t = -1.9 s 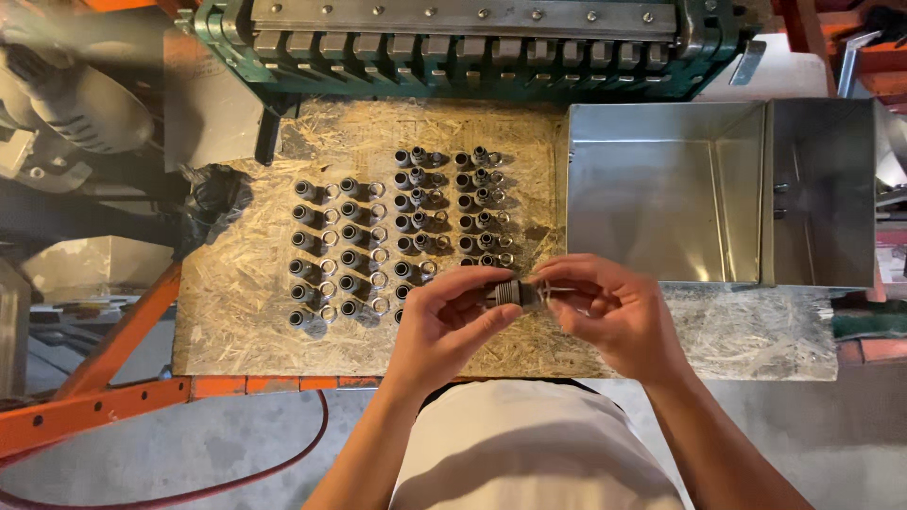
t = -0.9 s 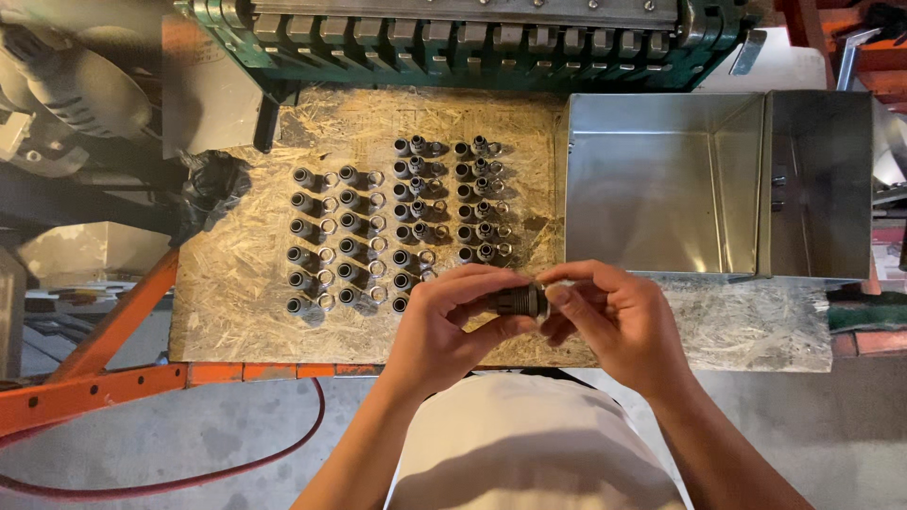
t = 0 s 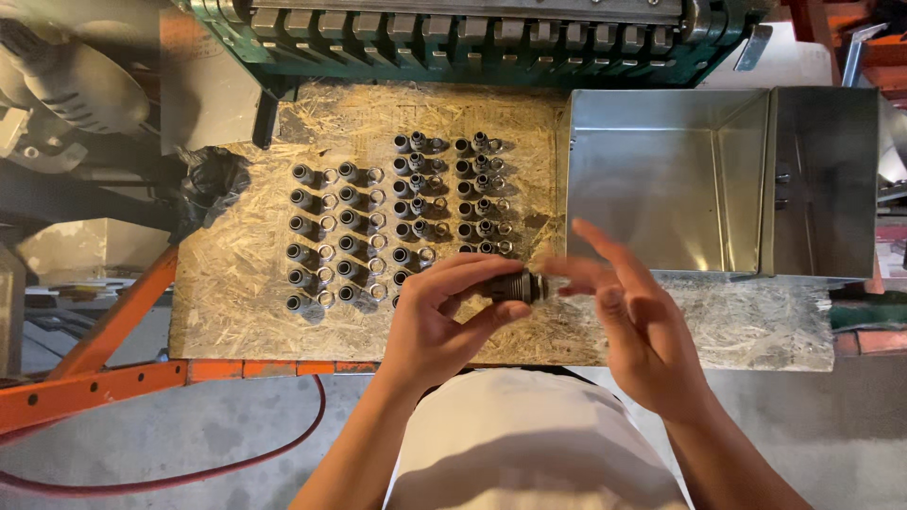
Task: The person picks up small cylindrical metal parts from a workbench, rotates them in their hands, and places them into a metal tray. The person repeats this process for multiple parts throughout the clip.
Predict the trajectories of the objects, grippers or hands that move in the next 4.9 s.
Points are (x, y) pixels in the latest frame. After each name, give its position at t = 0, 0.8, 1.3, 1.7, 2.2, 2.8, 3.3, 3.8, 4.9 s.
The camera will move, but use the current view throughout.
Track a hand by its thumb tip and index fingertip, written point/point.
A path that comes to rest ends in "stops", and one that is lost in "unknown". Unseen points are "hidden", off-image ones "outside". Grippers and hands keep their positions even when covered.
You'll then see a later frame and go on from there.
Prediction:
gray threaded fitting body: (513, 286) (523, 294) (534, 305) (579, 290) (574, 301) (554, 296) (556, 296) (555, 301) (565, 300)
gray cap nut: hidden hidden (470, 275) (470, 276) (478, 277) (534, 292) (535, 297) (531, 299) (544, 299)
silver lock ring: (543, 286) (546, 294) (554, 306) (558, 304) (562, 301) (567, 298) (569, 297) (567, 303) (578, 302)
left hand: (521, 308)/(517, 269) (540, 317)/(535, 274) (546, 328)/(545, 287) (471, 279)/(467, 275) (484, 291)/(480, 277) (533, 303)/(532, 273) (533, 318)/(539, 277) (528, 309)/(529, 260) (536, 307)/(540, 266)
right hand: (591, 286)/(557, 243) (551, 307)/(545, 275) (557, 296)/(543, 284) (597, 291)/(588, 277) (575, 314)/(575, 290) (554, 316)/(560, 276) (556, 317)/(560, 281) (559, 320)/(558, 279) (564, 320)/(568, 278)

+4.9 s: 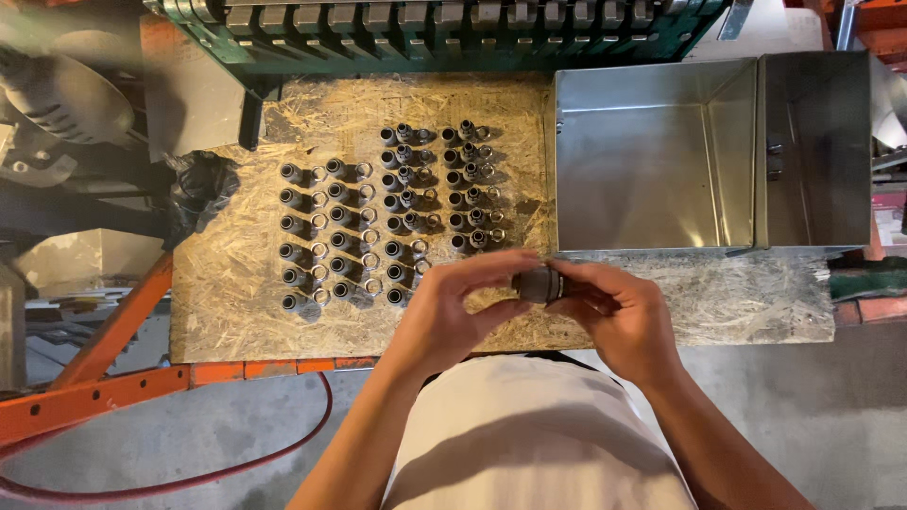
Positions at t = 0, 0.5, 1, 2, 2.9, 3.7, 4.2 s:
gray threaded fitting body: (551, 285) (550, 285) (549, 286) (552, 230) (580, 122) (571, 119) (571, 119)
gray cap nut: (530, 285) (530, 285) (533, 283) (535, 235) (578, 112) (572, 107) (572, 107)
silver lock ring: (558, 285) (557, 283) (556, 286) hidden hidden (570, 122) (570, 122)
left hand: (522, 293)/(526, 252) (541, 310)/(546, 269) (541, 299)/(538, 264) (526, 259)/(513, 240) (509, 295)/(508, 290) (479, 287)/(473, 276) (483, 244)/(482, 239)
right hand: (554, 305)/(556, 263) (550, 301)/(545, 267) (549, 310)/(545, 272) (543, 261)/(546, 224) (571, 118)/(583, 123) (593, 196)/(591, 208) (546, 261)/(539, 263)

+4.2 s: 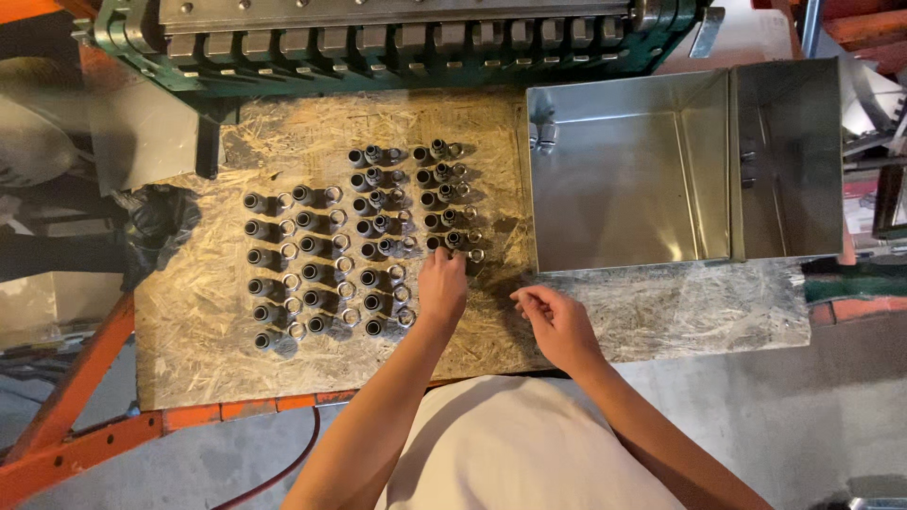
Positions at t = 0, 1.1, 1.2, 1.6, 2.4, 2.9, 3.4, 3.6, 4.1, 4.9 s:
gray threaded fitting body: hidden (433, 325) (422, 322) (436, 306) (451, 317) (442, 331) (445, 336) (456, 343) stops
silver lock ring: (476, 255) (474, 265) (473, 266) (464, 304) (469, 329) (461, 326) (461, 335) (483, 341) (485, 342) (478, 349)
left hand: (460, 267)/(459, 262) (421, 336)/(413, 314) (414, 330)/(410, 304) (441, 327)/(433, 287) (458, 327)/(458, 297) (454, 355)/(449, 304) (456, 366)/(450, 312) (464, 372)/(457, 318) (464, 374)/(457, 319) (461, 376)/(460, 325)
right hand: (523, 294)/(516, 294) (481, 274)/(485, 253) (475, 277)/(479, 255) (468, 329)/(466, 290) (481, 347)/(474, 323) (480, 328)/(476, 300) (476, 348)/(469, 314) (483, 320)/(482, 330) (515, 316)/(480, 324) (528, 330)/(493, 290)

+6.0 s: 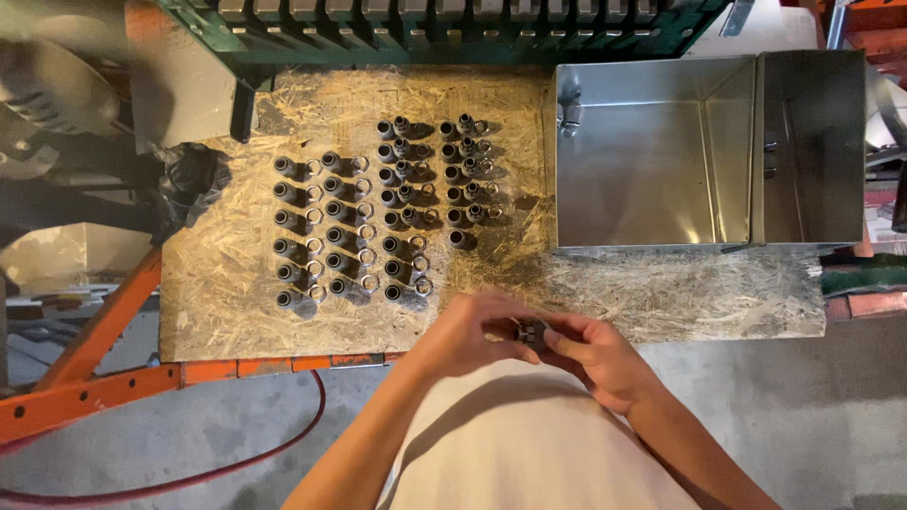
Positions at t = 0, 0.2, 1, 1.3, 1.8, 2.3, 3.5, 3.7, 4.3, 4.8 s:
gray threaded fitting body: (530, 334) (552, 327) (561, 299) (553, 296) (555, 291) (555, 289) (564, 302) (566, 293) stops
gray cap nut: (456, 237) (456, 237) (533, 291) (536, 293) (539, 293) (541, 291) (553, 304) (553, 292) stops
silver lock ring: hidden hidden (575, 302) (559, 298) (561, 289) (559, 289) (565, 300) stops
left hand: (532, 349)/(536, 311) (463, 274)/(469, 256) (521, 301)/(524, 275) (525, 306)/(524, 277) (531, 309)/(534, 273) (534, 297)/(530, 261) (547, 325)/(560, 280) (550, 310)/(555, 269) (553, 312)/(551, 275) (557, 317)/(553, 277)
right hand: (540, 333)/(532, 315) (566, 328)/(561, 313) (563, 318)/(571, 284) (552, 313)/(556, 279) (551, 305)/(556, 273) (554, 306)/(557, 269) (564, 306)/(561, 281) (559, 318)/(570, 275) (557, 318)/(562, 283) (557, 317)/(561, 281)

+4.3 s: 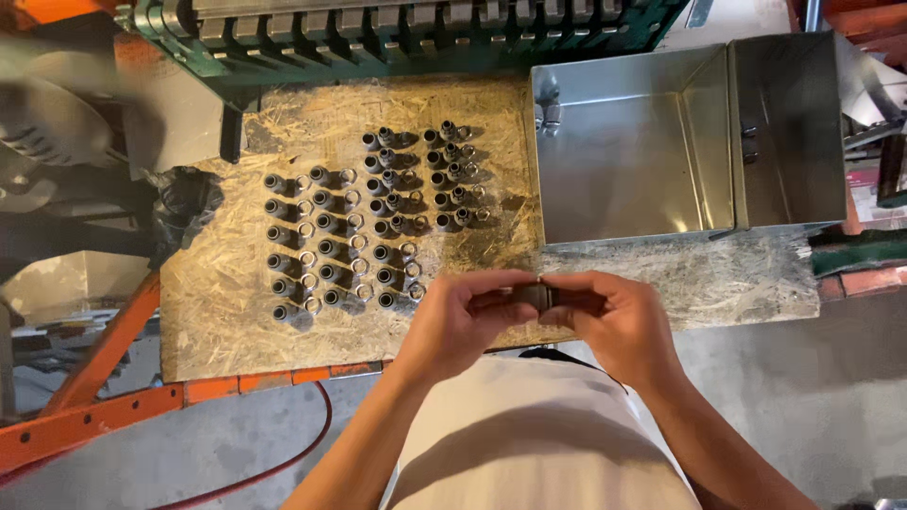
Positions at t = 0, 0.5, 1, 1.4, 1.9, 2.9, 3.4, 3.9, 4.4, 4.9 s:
gray threaded fitting body: (546, 296) (550, 293) (537, 286) (585, 164) (567, 118) stops
gray threaded fitting body: (463, 215) (463, 215) (463, 215) (463, 215) (463, 215) (463, 215) (462, 214) (427, 253) (409, 269) (454, 245)
gray cap nut: (527, 297) (533, 291) (523, 282) (577, 161) (566, 107) stops
silver lock ring: (550, 296) (554, 294) (540, 293) hidden hidden (564, 115) stops
silver lock ring: (482, 214) (482, 214) (482, 214) (482, 214) (482, 214) (482, 214) (482, 214) (480, 214) (476, 220) (480, 243)
left hand: (534, 310)/(531, 274) (540, 315)/(535, 275) (534, 296)/(528, 294) (494, 277)/(498, 277) (446, 352)/(454, 348) (452, 286)/(448, 296) (469, 230)/(461, 217) (436, 259)/(431, 243) (416, 275)/(410, 257) (461, 266)/(456, 231)
right hand: (543, 316)/(545, 281) (543, 315)/(545, 279) (545, 308)/(527, 268) (565, 164)/(571, 168) (565, 118)/(577, 128) (556, 248)/(557, 228) (529, 307)/(523, 288) (479, 224)/(480, 203) (470, 234)/(475, 216) (484, 269)/(480, 229)

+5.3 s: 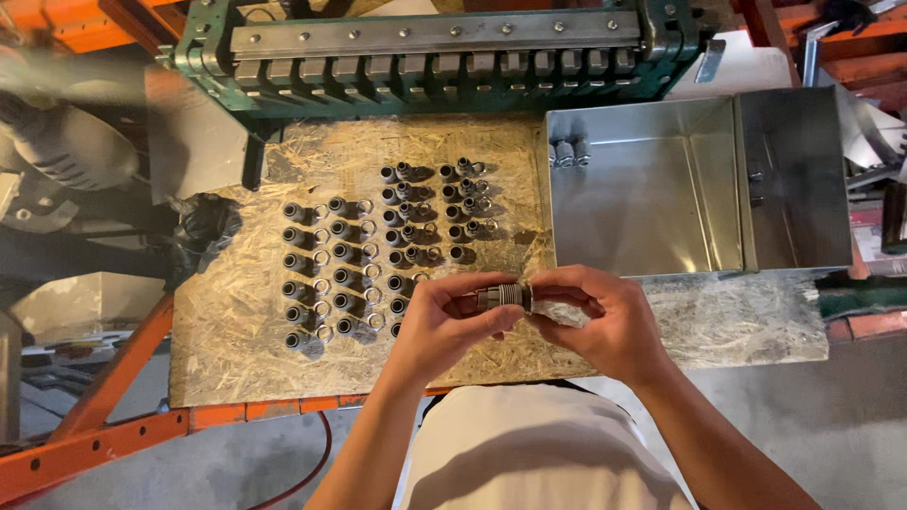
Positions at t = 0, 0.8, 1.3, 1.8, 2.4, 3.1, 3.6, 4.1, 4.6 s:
gray threaded fitting body: (505, 297) (501, 293) (504, 300) (508, 301) (508, 295) (516, 307) (529, 331) (565, 332) (562, 301)
gray cap nut: (458, 252) (458, 252) (458, 252) (458, 252) (458, 252) (458, 252) (458, 252) (454, 254) (530, 296)
silver lock ring: (530, 297) (528, 294) (528, 304) (539, 302) (532, 296) (537, 305) (540, 334) (577, 336) (578, 303)
left hand: (516, 316)/(510, 280) (512, 312)/(506, 275) (512, 298)/(510, 286) (519, 326)/(514, 285) (515, 320)/(509, 278) (533, 327)/(525, 281) (535, 350)/(532, 310) (466, 258)/(450, 259) (527, 306)/(522, 282)
right hand: (533, 326)/(529, 279) (530, 320)/(524, 278) (530, 310)/(524, 292) (545, 284)/(531, 292) (580, 288)/(552, 243) (540, 317)/(532, 288) (544, 333)/(535, 317) (583, 337)/(569, 320) (574, 317)/(575, 285)

